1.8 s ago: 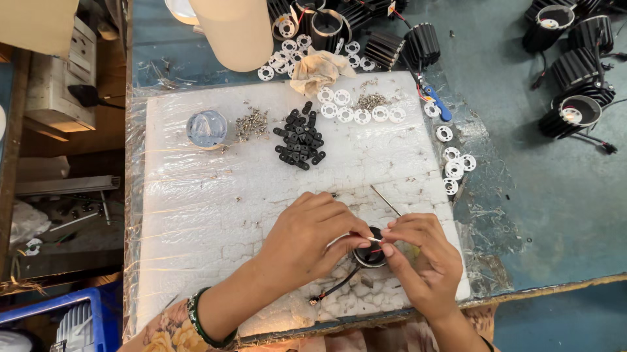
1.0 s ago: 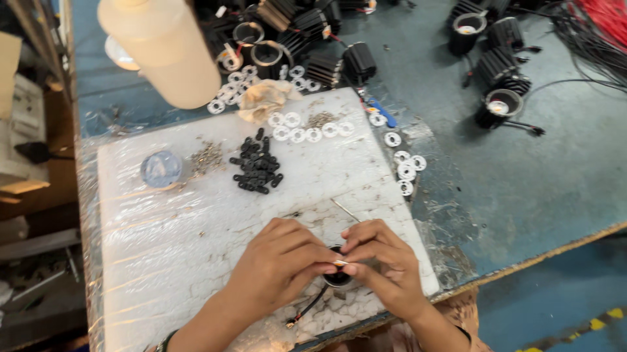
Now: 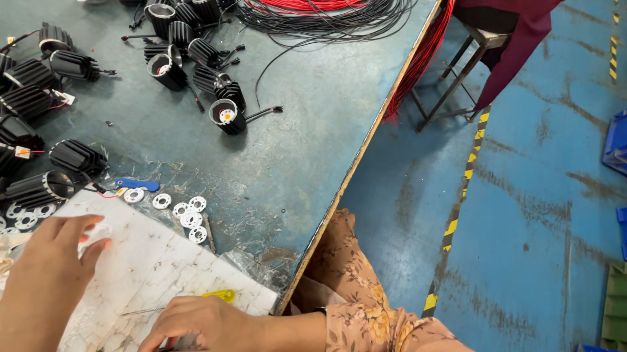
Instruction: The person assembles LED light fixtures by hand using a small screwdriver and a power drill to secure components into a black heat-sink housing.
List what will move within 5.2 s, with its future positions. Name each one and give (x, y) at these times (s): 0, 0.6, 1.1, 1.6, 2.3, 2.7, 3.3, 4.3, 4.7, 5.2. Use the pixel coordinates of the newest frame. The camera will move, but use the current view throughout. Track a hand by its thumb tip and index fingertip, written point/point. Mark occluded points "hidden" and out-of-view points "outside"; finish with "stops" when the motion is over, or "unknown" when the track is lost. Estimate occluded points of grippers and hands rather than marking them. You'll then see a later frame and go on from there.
white plastic LED holder ring: (96, 235) (134, 316) outside outside outside outside outside outside outside outside
left hand: (105, 244)/(99, 220) (106, 309)/(105, 301) outside/(163, 344) outside outside outside outside outside outside outside
right hand: outside/(161, 351) outside outside outside/(147, 287) outside outside outside outside outside outside

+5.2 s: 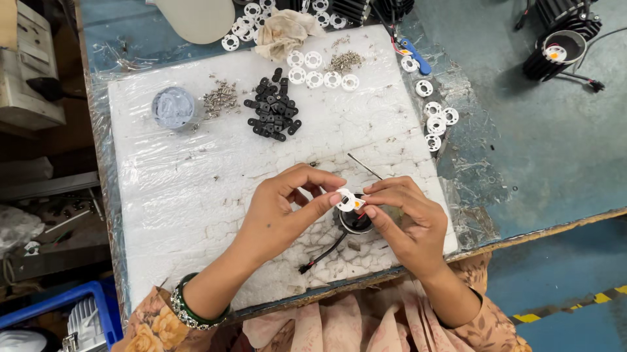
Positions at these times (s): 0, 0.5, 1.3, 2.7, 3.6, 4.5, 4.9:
white plastic LED holder ring: (345, 200) (354, 203) (359, 207) (363, 206) (364, 215) (364, 222) (363, 231)
wired LED chip with orange center: (358, 204) (354, 202) (356, 206) (359, 204) (361, 214) (367, 222) (365, 231)
left hand: (337, 199)/(340, 187) (344, 206)/(348, 192) (349, 208)/(353, 194) (352, 222)/(345, 207) (352, 221)/(339, 215) (353, 227)/(350, 218) (351, 236)/(350, 225)
right hand: (367, 210)/(367, 200) (370, 208)/(368, 197) (365, 215)/(368, 204) (369, 206)/(373, 200) (371, 214)/(378, 205) (368, 225)/(373, 214) (365, 232)/(371, 224)

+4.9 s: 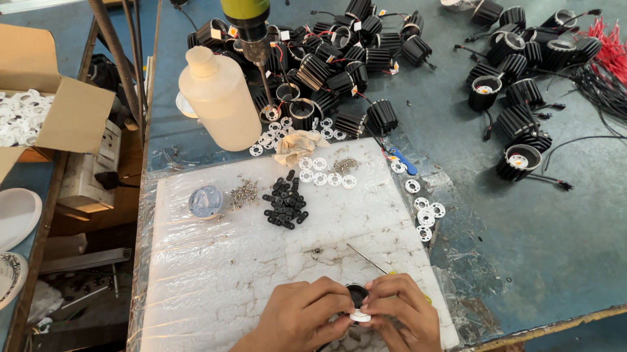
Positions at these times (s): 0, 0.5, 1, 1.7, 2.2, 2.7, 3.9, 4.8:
white plastic LED holder ring: (360, 316) (360, 308) (362, 307) (357, 313) (358, 304) (360, 305) (357, 289) (356, 299)
wired LED chip with orange center: (360, 316) (360, 308) (362, 307) (357, 313) (358, 304) (360, 305) (357, 288) (356, 299)
left hand: (347, 321)/(346, 309) (352, 316)/(350, 300) (353, 313)/(350, 301) (344, 316)/(346, 304) (351, 313)/(349, 290) (348, 311)/(347, 300) (345, 299)/(344, 284) (348, 305)/(343, 295)
right hand: (363, 317)/(368, 309) (364, 312)/(367, 302) (364, 311)/(369, 303) (363, 310)/(364, 306) (367, 303)/(370, 298) (366, 306)/(370, 297) (371, 292)/(371, 282) (362, 304)/(364, 292)

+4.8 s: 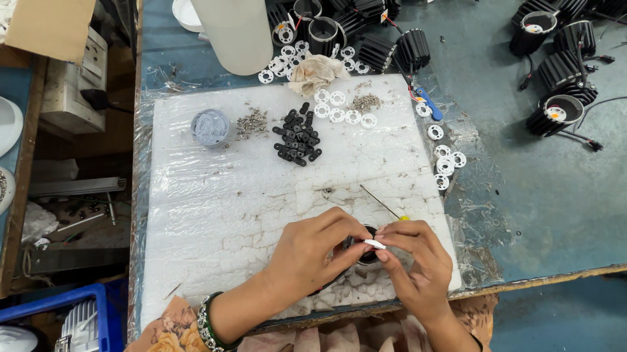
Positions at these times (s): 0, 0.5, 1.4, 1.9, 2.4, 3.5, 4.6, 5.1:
white plastic LED holder ring: (374, 243) (377, 248) (377, 256) (377, 253) (379, 264) (374, 260) (359, 247) (359, 248)
wired LED chip with orange center: (374, 243) (377, 248) (377, 256) (377, 253) (379, 264) (374, 260) (359, 247) (359, 248)
left hand: (367, 248)/(363, 238) (368, 253)/(361, 242) (365, 259)/(365, 249) (368, 261)/(367, 244) (367, 270)/(366, 258) (363, 263)/(362, 252) (345, 251)/(344, 240) (347, 253)/(343, 243)
right hand: (379, 249)/(383, 238) (383, 249)/(383, 244) (382, 256)/(390, 247) (386, 249)/(393, 249) (382, 261)/(388, 257) (358, 283)/(383, 226) (403, 232)/(410, 213) (386, 209)/(389, 194)

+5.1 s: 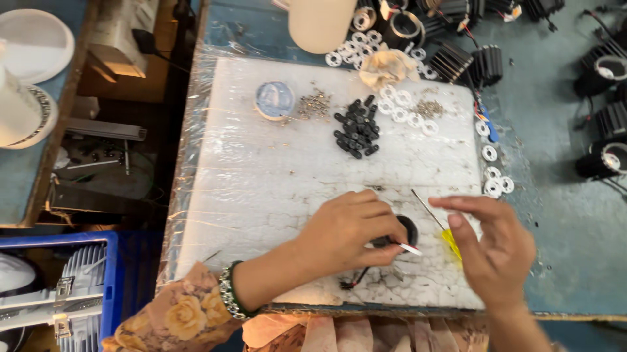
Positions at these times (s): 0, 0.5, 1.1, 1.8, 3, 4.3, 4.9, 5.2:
thin paste applicator stick: (279, 121) (279, 121) (285, 106) (296, 83) (302, 74) (365, 75) (450, 236) (443, 256)
right hand: (446, 216)/(452, 203) (299, 112)/(292, 104) (297, 99)/(292, 99) (307, 70)/(303, 62) (318, 67)/(315, 61) (381, 82)/(374, 73) (474, 241)/(476, 232) (469, 259)/(470, 253)

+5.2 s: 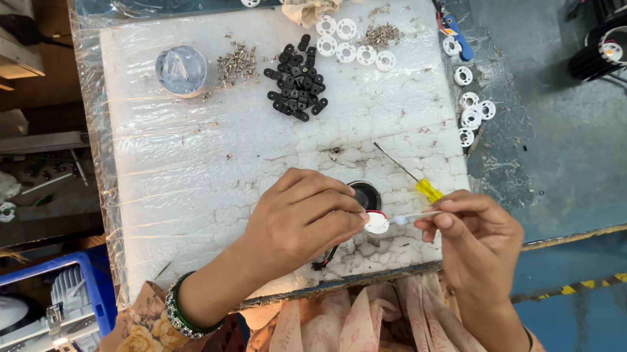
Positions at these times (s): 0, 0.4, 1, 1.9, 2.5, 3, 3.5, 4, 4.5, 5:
thin paste applicator stick: (416, 216) (411, 218) (411, 215) (400, 223) (397, 225) (395, 229) (404, 232) (404, 228) (410, 215) (412, 220)
left hand: (359, 227)/(358, 220) (359, 227)/(356, 221) (360, 227)/(352, 220) (360, 236)/(353, 228) stops
right hand: (444, 216)/(446, 209) (438, 217)/(439, 207) (438, 215)/(439, 207) (426, 217)/(432, 215) (431, 222)/(428, 227) (430, 220)/(424, 229) (441, 228)/(439, 234) (441, 221)/(438, 230) (443, 210)/(444, 216) (439, 217)/(446, 214)

